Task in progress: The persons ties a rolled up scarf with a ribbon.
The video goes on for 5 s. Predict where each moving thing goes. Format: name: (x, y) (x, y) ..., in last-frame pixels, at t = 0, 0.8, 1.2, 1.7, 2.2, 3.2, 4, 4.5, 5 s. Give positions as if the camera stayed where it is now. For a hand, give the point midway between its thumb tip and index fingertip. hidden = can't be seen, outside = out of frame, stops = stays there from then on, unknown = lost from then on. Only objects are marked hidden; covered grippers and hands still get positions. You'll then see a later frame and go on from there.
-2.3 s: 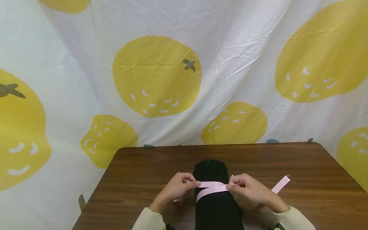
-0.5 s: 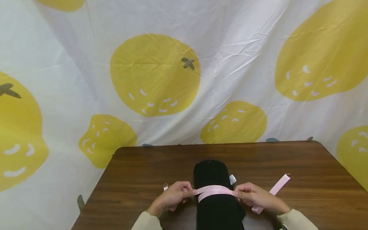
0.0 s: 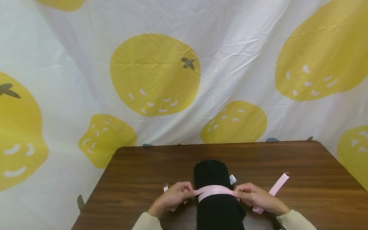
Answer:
left hand: (195, 190) (198, 189) (197, 186) (197, 182) (194, 177) (191, 169) (192, 169) (199, 166) (206, 165)
right hand: (236, 192) (235, 191) (233, 187) (233, 185) (233, 181) (236, 169) (234, 168) (228, 166) (221, 166)

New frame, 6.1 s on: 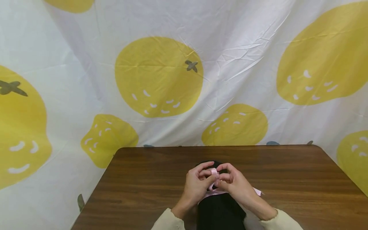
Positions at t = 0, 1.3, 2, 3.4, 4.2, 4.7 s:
left hand: (217, 166) (216, 176) stops
right hand: (216, 173) (213, 175) (216, 173) (215, 180) stops

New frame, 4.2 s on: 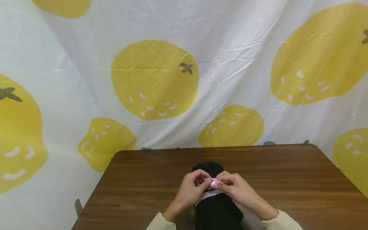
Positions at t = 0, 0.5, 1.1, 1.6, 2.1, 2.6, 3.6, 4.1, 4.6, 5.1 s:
left hand: (212, 177) (212, 177) (212, 177) (213, 178) (213, 178) (212, 178) (207, 181) (206, 180) (203, 179) (200, 179)
right hand: (212, 181) (213, 181) (214, 182) (214, 178) (215, 174) (217, 175) (223, 173) (224, 172) (224, 176) (224, 181)

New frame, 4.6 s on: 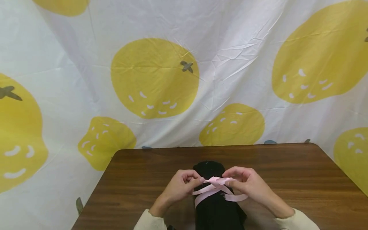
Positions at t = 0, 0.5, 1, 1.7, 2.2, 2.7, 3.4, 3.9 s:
left hand: (204, 179) (200, 179) (196, 177) (191, 178) (188, 180) (186, 180) (184, 179) (182, 180)
right hand: (224, 175) (225, 181) (225, 180) (227, 179) (230, 180) (234, 180) (239, 180) (242, 181)

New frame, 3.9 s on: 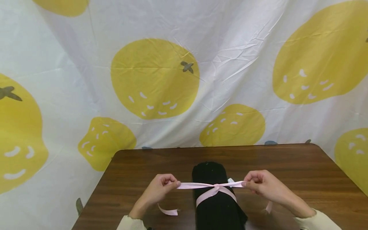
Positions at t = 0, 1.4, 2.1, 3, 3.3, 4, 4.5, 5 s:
left hand: (182, 181) (182, 190) (185, 193) (178, 188) (174, 188) (163, 187) (161, 191) (161, 192)
right hand: (243, 182) (249, 194) (249, 197) (255, 195) (262, 194) (274, 193) (277, 196) (277, 197)

